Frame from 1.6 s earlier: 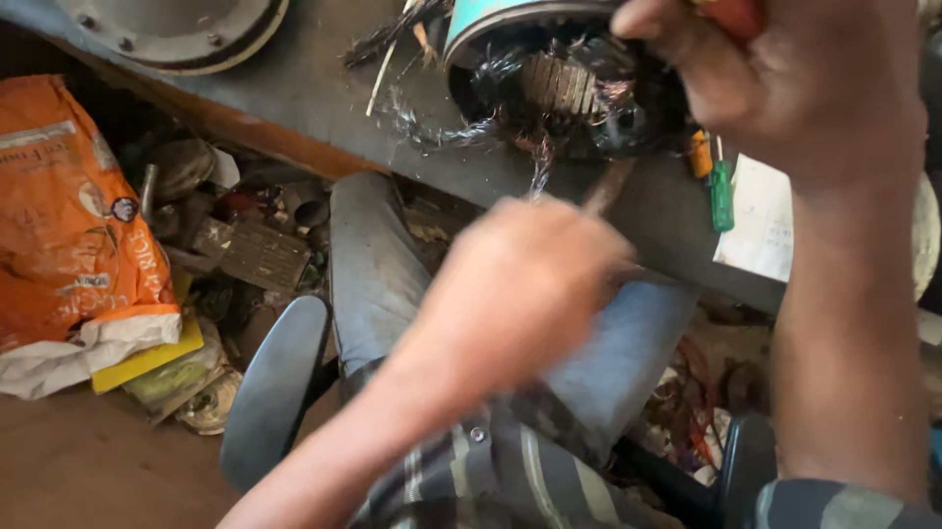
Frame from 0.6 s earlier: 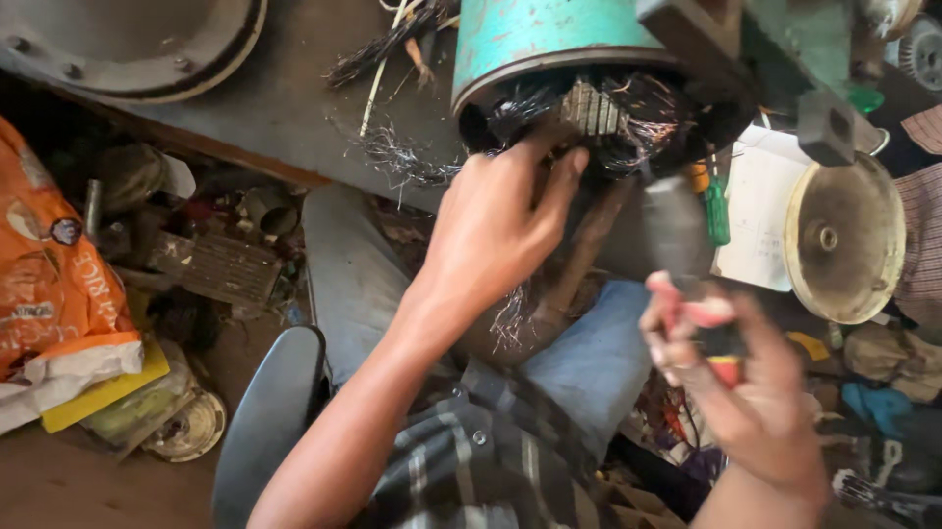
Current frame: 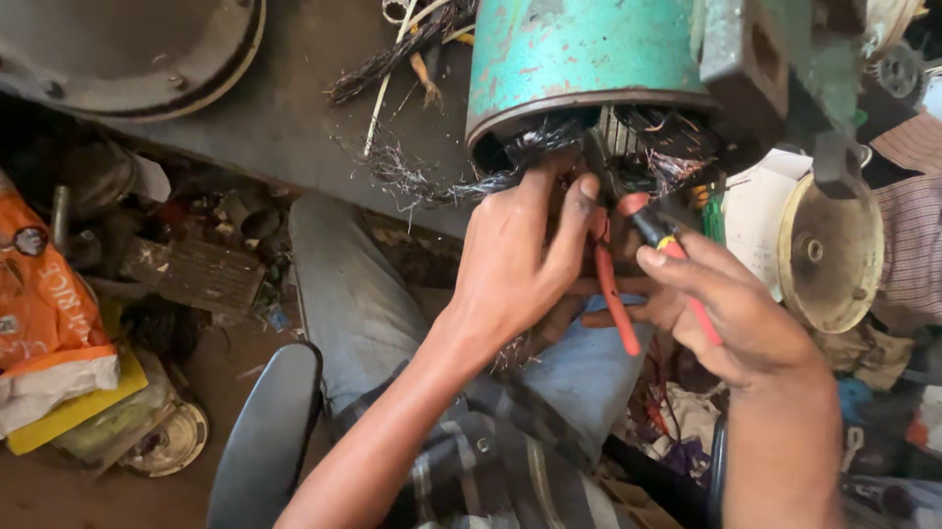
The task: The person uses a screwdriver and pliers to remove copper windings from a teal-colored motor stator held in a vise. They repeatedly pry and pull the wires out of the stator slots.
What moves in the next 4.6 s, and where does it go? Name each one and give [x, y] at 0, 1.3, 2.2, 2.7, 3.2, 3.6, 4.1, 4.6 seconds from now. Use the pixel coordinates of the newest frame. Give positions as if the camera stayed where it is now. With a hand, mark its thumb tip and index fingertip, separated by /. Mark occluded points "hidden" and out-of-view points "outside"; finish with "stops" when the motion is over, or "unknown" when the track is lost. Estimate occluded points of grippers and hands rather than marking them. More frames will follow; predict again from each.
red-handled pliers: [624, 228] [623, 221] [602, 195] [598, 188] [599, 281] [586, 308] [651, 349] [663, 318]
bundle of copper wire strands: [515, 345] [521, 317] [533, 302] [531, 301] [542, 265] [534, 259] stops
left hand: [587, 186]/[579, 162] [580, 205]/[565, 185] [506, 275]/[511, 253] [509, 276]/[516, 254] [514, 273]/[518, 244] [544, 218]/[556, 151] [460, 247]/[471, 245] [473, 289]/[466, 265]
right hand: [657, 253]/[617, 217] [611, 252]/[611, 230] [656, 185]/[619, 220] [649, 181]/[611, 223] [650, 287]/[571, 274] [607, 353]/[563, 318] [697, 396]/[640, 353] [705, 364]/[651, 319]

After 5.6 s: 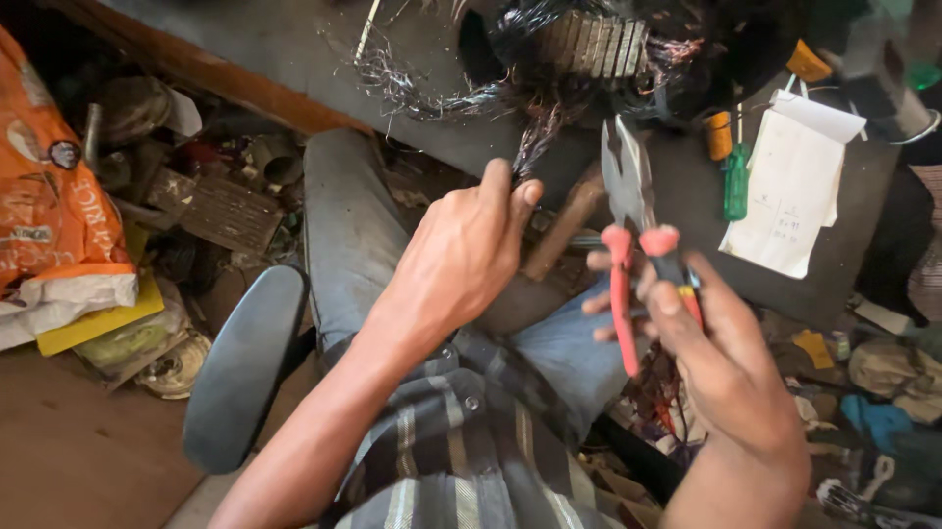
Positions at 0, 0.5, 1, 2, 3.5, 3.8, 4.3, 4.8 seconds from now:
red-handled pliers: [637, 242] [655, 187] [628, 182] [589, 179] [617, 151] [597, 176] [589, 172] [594, 179]
bundle of copper wire strands: [530, 154] [527, 171] [535, 146] [536, 140] [530, 100] [541, 132] [534, 137] [533, 121]
left hand: [527, 196]/[498, 199] [501, 231]/[496, 186] [510, 214]/[475, 152] [533, 179]/[525, 99] [532, 178]/[538, 94] [541, 185]/[537, 99] [527, 174]/[525, 91] [522, 176]/[526, 79]
right hand: [661, 290]/[630, 247] [658, 249]/[643, 196] [633, 242]/[641, 239] [564, 215]/[596, 218] [615, 207]/[662, 203] [574, 215]/[600, 179] [575, 206]/[569, 193] [607, 203]/[592, 200]

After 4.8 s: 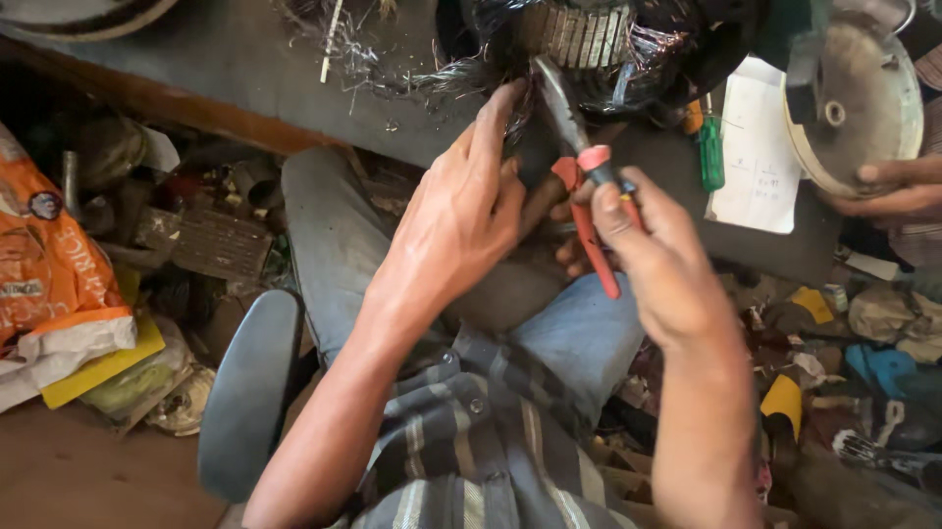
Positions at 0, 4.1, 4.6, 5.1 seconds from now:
red-handled pliers: [583, 168] [609, 107] [585, 178] [594, 179]
teal motor stator: [596, 38] [534, 33] [550, 23] [563, 14]
bundle of copper wire strands: [518, 118] [465, 241] stops
left hand: [514, 172]/[507, 77] outside unknown
right hand: [598, 189]/[583, 188] [655, 120]/[601, 123] [623, 272]/[570, 168] [618, 251]/[586, 170]

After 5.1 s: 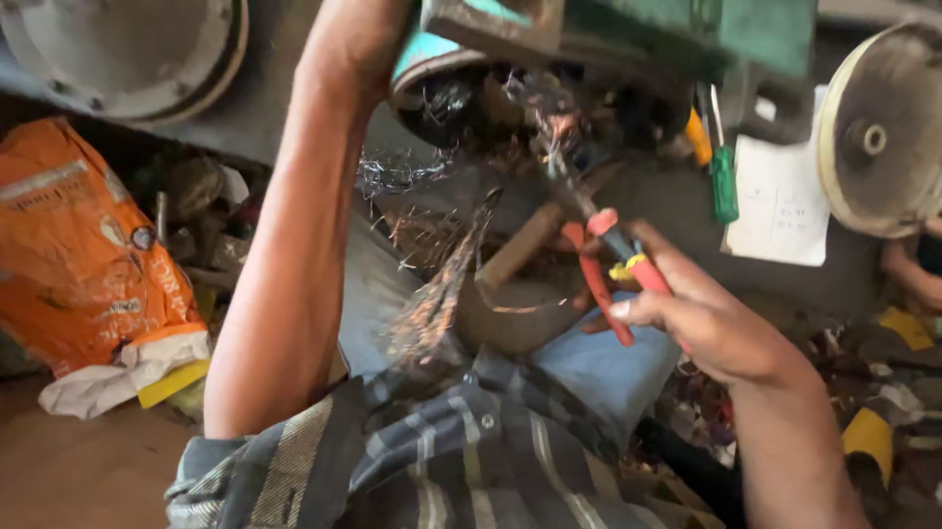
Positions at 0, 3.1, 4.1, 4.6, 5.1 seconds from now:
red-handled pliers: [592, 232] [582, 207] [582, 225] [583, 204] [629, 198]
right hand: [620, 310]/[586, 221] [717, 270]/[580, 239] [644, 316]/[594, 250] [650, 289]/[587, 230] [670, 235]/[656, 210]

